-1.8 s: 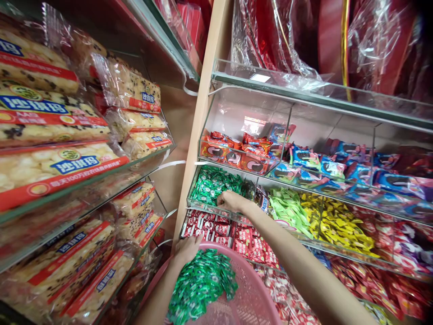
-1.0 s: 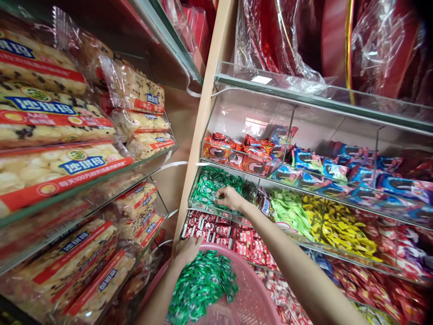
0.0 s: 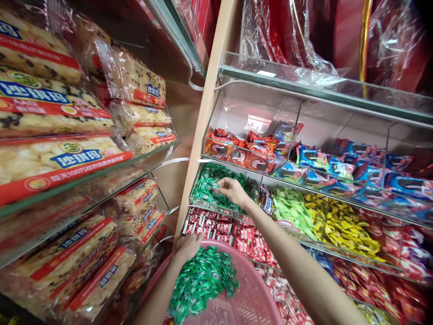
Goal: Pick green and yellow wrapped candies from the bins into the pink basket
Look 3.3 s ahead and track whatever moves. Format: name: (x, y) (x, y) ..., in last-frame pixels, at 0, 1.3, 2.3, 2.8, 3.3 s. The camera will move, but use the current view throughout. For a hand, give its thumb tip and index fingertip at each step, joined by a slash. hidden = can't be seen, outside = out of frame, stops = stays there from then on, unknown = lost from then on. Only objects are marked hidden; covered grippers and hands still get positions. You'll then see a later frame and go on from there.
pink plastic basket: (215, 289) (214, 307) stops
right hand: (215, 190)/(218, 187) (229, 300)/(220, 295) (238, 304)/(226, 298) (237, 303)/(225, 297) outside/(224, 318)

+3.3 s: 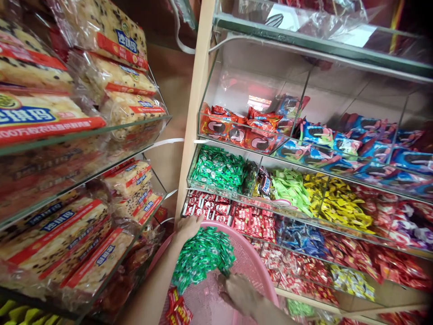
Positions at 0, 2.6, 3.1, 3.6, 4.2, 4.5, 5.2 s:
pink plastic basket: (212, 278) (213, 279) (212, 278) (212, 278) (212, 278) (212, 275) (213, 265)
handful of green wrapped candies: hidden hidden hidden (223, 260) (223, 273) (223, 271) (217, 177)
right hand: (223, 291)/(222, 284) (237, 281)/(227, 280) unknown

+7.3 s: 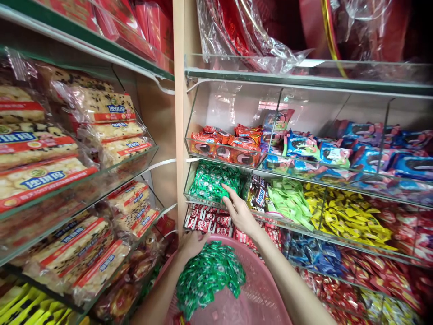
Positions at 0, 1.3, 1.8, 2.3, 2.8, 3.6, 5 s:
pink plastic basket: (221, 285) (216, 297) (212, 292) (208, 296) (207, 294) (205, 281) (206, 265)
handful of green wrapped candies: hidden hidden hidden (211, 278) (212, 284) (207, 265) (214, 174)
left hand: (209, 232)/(202, 241) (205, 230)/(197, 238) (201, 229)/(193, 236) (199, 229)/(191, 237) (199, 228)/(191, 235) (196, 226)/(190, 234) (194, 228)/(188, 235)
right hand: (226, 200)/(222, 187) (237, 273)/(232, 264) (230, 267)/(228, 265) (215, 285)/(209, 283) (217, 294)/(213, 287) (206, 277)/(208, 272) (212, 169)/(210, 165)

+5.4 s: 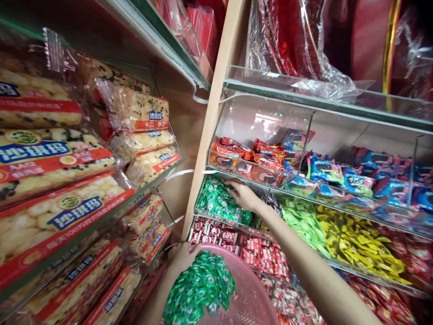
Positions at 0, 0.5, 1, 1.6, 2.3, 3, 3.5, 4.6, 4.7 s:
pink plastic basket: (212, 291) (214, 298) (214, 295) (213, 296) (214, 298) (213, 299) (213, 301) (214, 311) (214, 311)
right hand: (230, 192)/(223, 186) (243, 216)/(238, 213) (242, 213)/(242, 213) (223, 216)/(222, 214) (224, 214)/(225, 209) (222, 215)/(219, 210) (234, 214)/(233, 211) (237, 222)/(238, 218) (238, 219)/(239, 216)

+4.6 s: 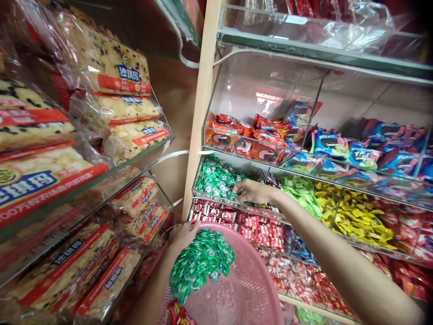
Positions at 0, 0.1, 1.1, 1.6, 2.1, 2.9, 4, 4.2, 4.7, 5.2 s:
handful of green wrapped candies: hidden hidden hidden hidden hidden (217, 271) (222, 271) (220, 269) (222, 247) (237, 188)
right hand: (235, 201)/(236, 198) (235, 199)/(236, 196) (219, 275)/(217, 279) (221, 281)/(220, 284) (221, 272)/(215, 277) (222, 273)/(218, 273) (228, 280)/(226, 287) (227, 275)/(226, 281) (222, 246)/(229, 254) (228, 196)/(237, 191)

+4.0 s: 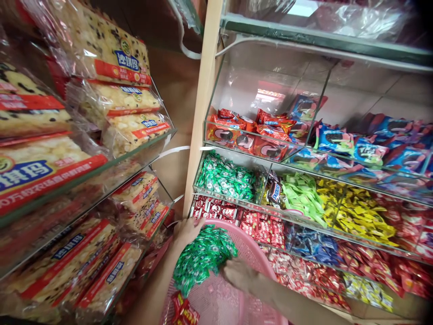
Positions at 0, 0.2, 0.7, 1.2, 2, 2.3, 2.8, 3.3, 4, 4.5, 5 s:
pink plastic basket: (216, 277) (215, 277) (216, 274) (216, 269) (216, 268) (216, 270) (215, 275) stops
handful of green wrapped candies: (223, 266) (220, 265) (223, 243) (238, 184) (236, 183) hidden hidden hidden hidden hidden hidden
right hand: (228, 274)/(227, 282) (227, 270)/(226, 276) (223, 242)/(230, 249) (229, 193)/(238, 187) (235, 188)/(232, 186) (235, 188)/(229, 183) (225, 255)/(224, 259) (222, 257)/(221, 261) (226, 256)/(219, 257) (226, 253)/(220, 254) (223, 257)/(223, 255)

